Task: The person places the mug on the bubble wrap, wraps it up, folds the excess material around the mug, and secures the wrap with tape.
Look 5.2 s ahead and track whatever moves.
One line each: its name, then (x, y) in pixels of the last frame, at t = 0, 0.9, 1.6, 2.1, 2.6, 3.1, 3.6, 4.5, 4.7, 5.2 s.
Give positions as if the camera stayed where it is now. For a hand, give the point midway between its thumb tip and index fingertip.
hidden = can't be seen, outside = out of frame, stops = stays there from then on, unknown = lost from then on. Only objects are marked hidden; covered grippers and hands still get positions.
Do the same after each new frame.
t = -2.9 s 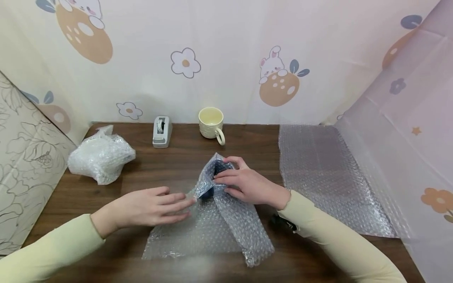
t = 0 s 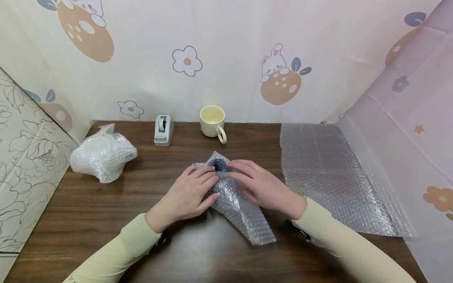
dark blue mug in bubble wrap: (225, 193) (225, 191) (226, 189) (223, 181) (224, 182) (219, 184) (218, 184) (213, 182) stops
left hand: (226, 188) (226, 187) (226, 187) (227, 187) (229, 190) (225, 189) (220, 192) (176, 150) (161, 138) (167, 132)
right hand: (240, 183) (270, 233) (268, 214) (243, 186) (241, 179) (230, 178) (230, 176) (229, 192) stops

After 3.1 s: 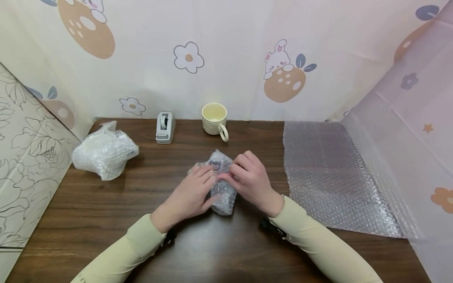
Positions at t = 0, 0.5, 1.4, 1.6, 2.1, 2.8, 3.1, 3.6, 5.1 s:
left hand: (226, 188) (221, 191) (177, 148) (163, 136) (169, 129) (171, 135) (170, 132) (162, 132) (163, 138)
right hand: (232, 177) (232, 175) (230, 192) stops

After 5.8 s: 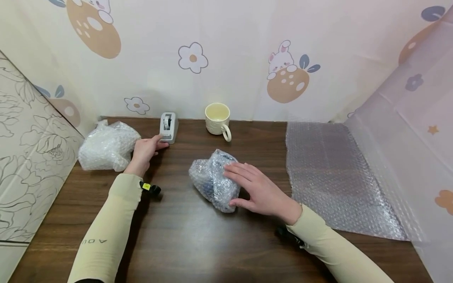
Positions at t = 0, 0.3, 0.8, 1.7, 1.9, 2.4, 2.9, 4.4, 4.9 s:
piece of clear tape: hidden (165, 140) (166, 144) (212, 149) (215, 152) (214, 153) (215, 152) stops
left hand: (169, 138) (170, 140) (169, 144) (216, 162) (222, 164) (224, 169) (225, 170) (223, 157) (222, 159)

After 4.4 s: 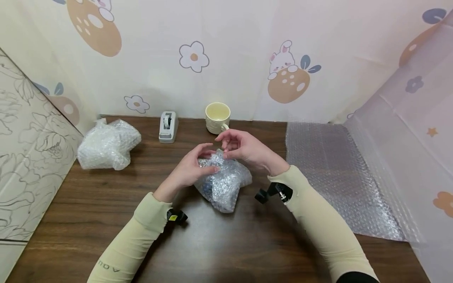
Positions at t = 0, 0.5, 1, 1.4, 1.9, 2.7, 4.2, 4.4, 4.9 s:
dark blue mug in bubble wrap: (222, 181) (222, 181) (223, 182) (223, 182) (224, 182) (224, 182) (180, 172) (173, 170) (156, 166)
left hand: (223, 157) (223, 159) (224, 163) (226, 169) (226, 170) (227, 168) (195, 179) (187, 175) (168, 168)
right hand: (227, 150) (223, 148) (221, 150) (221, 146) (225, 146) (244, 152) (203, 176) (196, 174) (236, 171)

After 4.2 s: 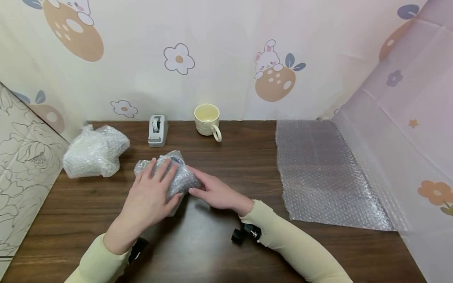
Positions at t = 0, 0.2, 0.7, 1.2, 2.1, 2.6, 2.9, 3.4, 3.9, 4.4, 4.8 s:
dark blue mug in bubble wrap: (170, 175) (163, 173) (145, 170) (138, 169) (139, 169) (139, 169) (137, 169) (135, 173) stops
bubble wrap sheet: (324, 172) (324, 172) (324, 172) (324, 173) (318, 174) (306, 186) (294, 192) (266, 197) (241, 191) (232, 191) (229, 190)
left hand: (185, 181) (176, 178) (157, 172) (148, 171) (154, 170) (154, 169) (167, 170) (205, 190) (213, 197) (208, 198) (206, 197)
right hand: (193, 177) (185, 176) (226, 171) (292, 167) (293, 186) (287, 195) (276, 194) (252, 178) (232, 171) (230, 159) (226, 133)

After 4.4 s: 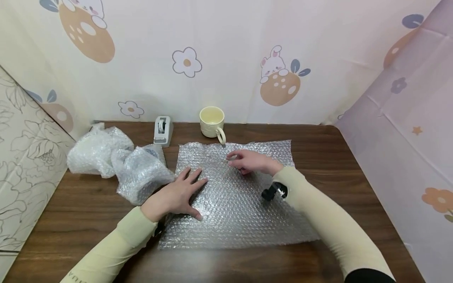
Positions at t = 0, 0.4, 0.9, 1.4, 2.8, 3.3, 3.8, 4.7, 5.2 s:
cream mug: (212, 122) (212, 122) (212, 122) (216, 124) (232, 174) stops
right hand: (234, 161) (231, 136) (225, 135) (236, 132) (261, 183) (272, 171) (290, 151) (275, 150) (252, 165)

